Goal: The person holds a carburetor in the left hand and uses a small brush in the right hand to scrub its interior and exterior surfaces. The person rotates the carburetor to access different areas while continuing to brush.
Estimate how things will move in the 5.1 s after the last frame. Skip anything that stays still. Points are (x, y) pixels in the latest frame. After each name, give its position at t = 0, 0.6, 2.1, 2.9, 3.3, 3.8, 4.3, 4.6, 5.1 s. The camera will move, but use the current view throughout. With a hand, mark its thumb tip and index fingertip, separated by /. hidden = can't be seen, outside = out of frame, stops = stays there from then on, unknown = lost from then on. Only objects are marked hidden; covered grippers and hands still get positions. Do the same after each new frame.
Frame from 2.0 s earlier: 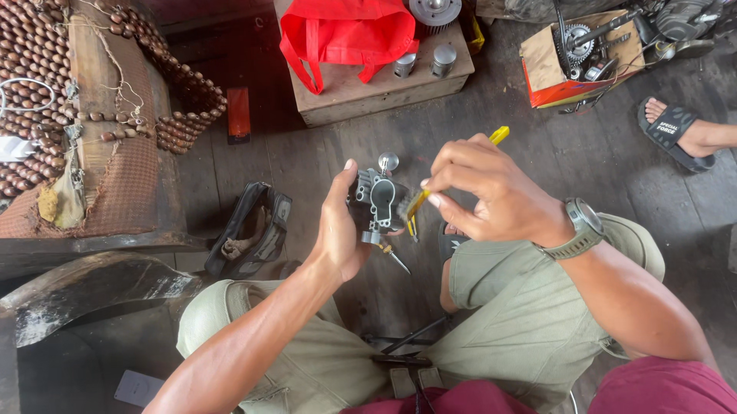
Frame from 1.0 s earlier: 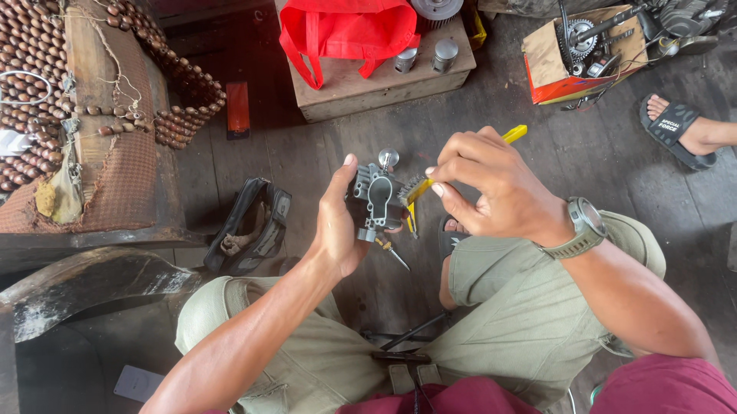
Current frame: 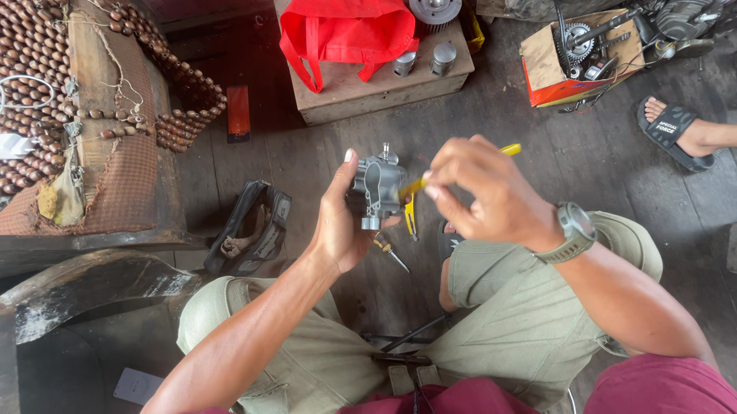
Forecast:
grey metal carburetor: (379, 187) (378, 185) (377, 173) (375, 166) (376, 163) (379, 163) (381, 161) (380, 162) (388, 165)
small yellow-handled wire brush: (417, 185) (420, 182) (405, 186) (428, 168) (439, 164) (418, 174) (413, 176) (434, 172) (416, 176)
left hand: (353, 150)/(396, 168) (349, 151)/(400, 174) (344, 144)/(387, 156) (333, 138)/(365, 151) (329, 140)/(386, 151) (334, 138)/(386, 150) (337, 135)/(385, 149) (337, 133)/(389, 148) (344, 139)/(395, 153)
right hand: (429, 185)/(430, 188) (434, 179)/(432, 180) (421, 186)/(420, 191) (447, 168)/(452, 174) (453, 161)/(452, 160) (429, 175)/(434, 183) (425, 177)/(431, 182) (446, 170)/(443, 171) (433, 174)/(437, 186)

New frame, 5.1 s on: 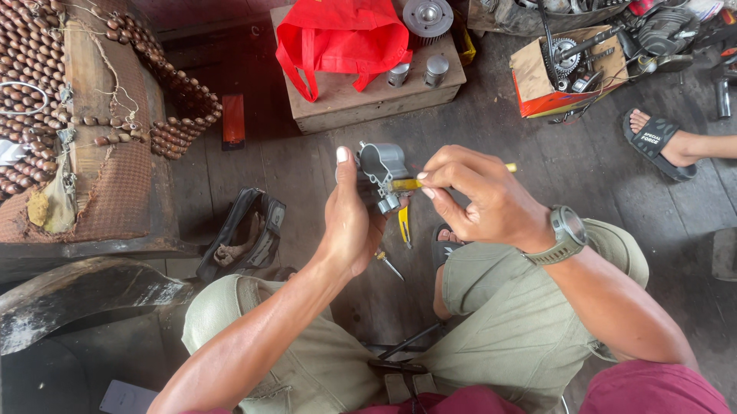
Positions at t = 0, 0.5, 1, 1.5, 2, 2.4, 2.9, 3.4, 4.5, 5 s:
grey metal carburetor: (383, 173) (371, 171) (377, 181) (381, 180) (385, 182) (389, 187) (392, 192) (391, 192) (400, 188) (398, 191)
small yellow-handled wire brush: (411, 184) (440, 166) (439, 172) (426, 184) (430, 183) (426, 179) (419, 193) (421, 192) (451, 166) (430, 178)
left hand: (340, 147)/(391, 161) (330, 142)/(390, 152) (347, 146)/(406, 164) (344, 142)/(415, 159) (360, 151)/(415, 164) (370, 156)/(419, 174) (375, 158)/(423, 179) (373, 158)/(421, 180) (422, 231)/(391, 154) (426, 233)/(383, 166)
right hand: (428, 182)/(431, 194) (455, 165)/(456, 173) (456, 165)/(455, 171) (448, 176)/(439, 182) (452, 173)/(446, 183) (451, 167)/(443, 180) (438, 186)/(433, 196) (440, 186)/(435, 195) (467, 160)/(461, 159) (449, 173)/(441, 178)

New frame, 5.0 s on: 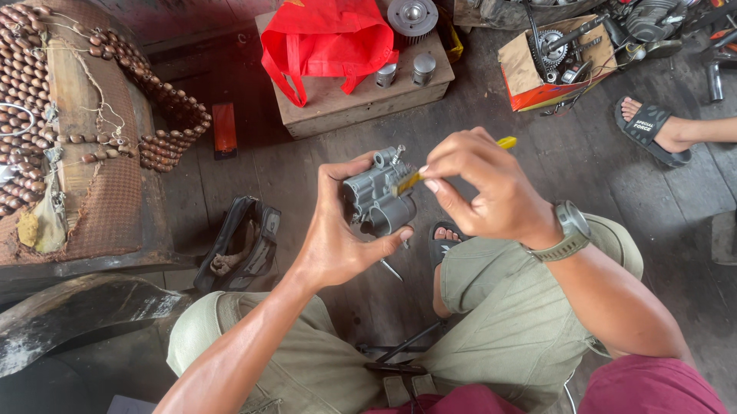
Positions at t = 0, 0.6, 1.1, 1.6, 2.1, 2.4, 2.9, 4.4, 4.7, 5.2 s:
grey metal carburetor: (381, 194) (383, 198) (388, 201) (387, 198) (381, 201) (380, 202) (384, 198) (382, 205) (388, 217) (395, 215)
small yellow-handled wire brush: (412, 179) (418, 176) (414, 190) (424, 173) (410, 173) (408, 177) (463, 136) (445, 161) (439, 164) (441, 172)
left hand: (411, 236)/(365, 169) (410, 241)/(375, 157) (413, 233)/(385, 157) (416, 240)/(376, 155) (413, 236)/(368, 163) (408, 235)/(368, 165) (412, 241)/(377, 161) (418, 231)/(379, 164) (424, 244)/(391, 175) (426, 241)/(394, 179)
right hand: (431, 173)/(423, 179) (438, 170)/(435, 176) (434, 182)/(429, 187) (444, 168)/(436, 175) (435, 173)/(421, 178) (437, 177)/(417, 183) (475, 140)/(475, 132) (444, 159)/(441, 155) (441, 161)/(435, 154) (418, 185)/(414, 181)

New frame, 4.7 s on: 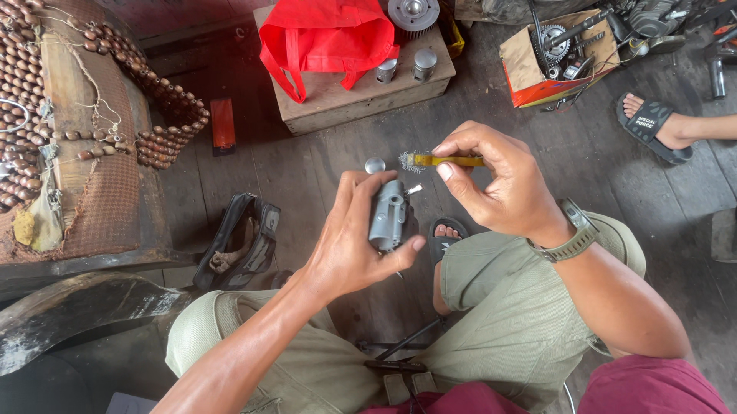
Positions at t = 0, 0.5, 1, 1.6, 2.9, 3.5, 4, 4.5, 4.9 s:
grey metal carburetor: (389, 215) (396, 213) (406, 211) (395, 200) (389, 202) stops
small yellow-handled wire brush: (441, 161) (443, 170) (448, 156) (424, 172) (415, 188) (411, 191) (416, 185) stops
left hand: (425, 242)/(392, 173) (427, 239)/(395, 177) (428, 248)/(411, 180) (419, 234)/(393, 174) (418, 235)/(390, 173) (422, 233)/(393, 173) (412, 226)/(384, 173) stops
right hand: (443, 158)/(436, 152) (419, 183)/(415, 179) (424, 163)/(419, 163) (436, 168)/(434, 165) (430, 179)/(440, 189) (427, 185)/(436, 197) (431, 178)/(439, 191) stops

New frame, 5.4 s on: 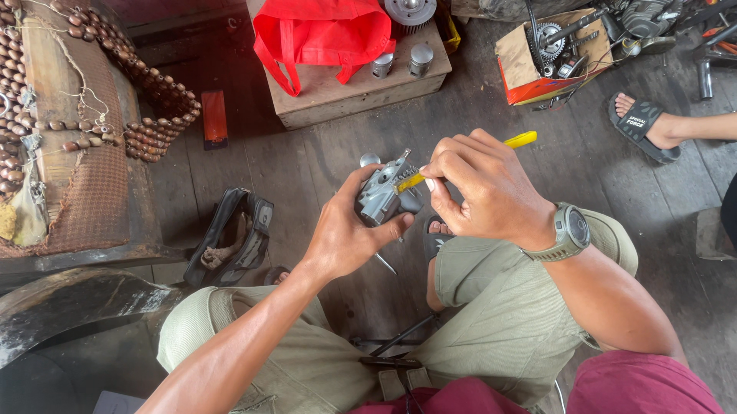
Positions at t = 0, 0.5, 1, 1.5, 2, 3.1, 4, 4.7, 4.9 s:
left hand: (414, 224)/(381, 169) (415, 226)/(381, 176) (413, 226)/(379, 175) (412, 228)/(379, 173) (412, 223)/(375, 173) (410, 218)/(371, 180) stops
right hand: (430, 173)/(436, 187) (427, 175)/(436, 187) (426, 176)/(433, 186) (422, 180)/(429, 191) (423, 173)/(429, 181) (423, 170)/(426, 179) (418, 174)/(419, 182) (416, 178)/(416, 186) (421, 174)/(422, 182)

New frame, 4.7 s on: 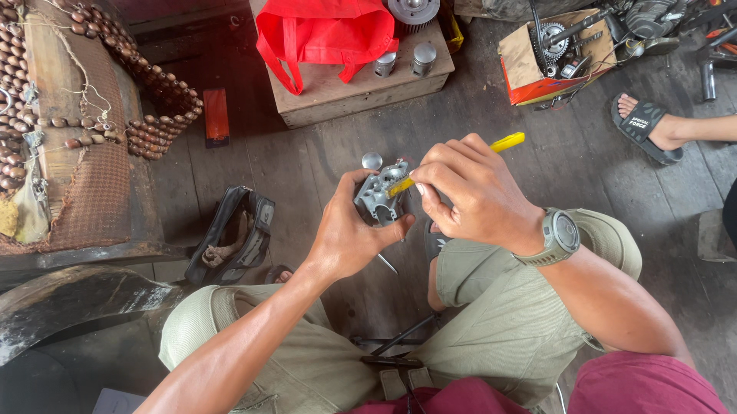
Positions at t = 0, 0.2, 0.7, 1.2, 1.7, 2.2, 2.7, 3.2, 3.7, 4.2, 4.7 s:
small yellow-handled wire brush: (404, 184) (410, 180) (404, 185) (408, 182) (422, 163) (416, 178) (406, 190) (404, 197) (404, 198) (403, 200) (399, 206)
left hand: (416, 223)/(375, 180) (415, 223)/(373, 178) (415, 222)/(374, 177) (415, 221)/(373, 174) (414, 224)/(376, 175) (412, 224)/(373, 172) (412, 227)/(369, 166) (408, 226)/(369, 161) (401, 225)/(365, 158) (396, 223)/(361, 153) (389, 226)/(363, 152)
right hand: (420, 178)/(420, 186) (426, 173)/(426, 181) (421, 178)/(421, 186) (424, 176)/(426, 183) (437, 157)/(429, 159) (428, 167)/(424, 175) (422, 181)/(416, 189) (423, 185)/(413, 193) (422, 188)/(416, 197) (423, 193)/(416, 199) (424, 193)/(412, 205)

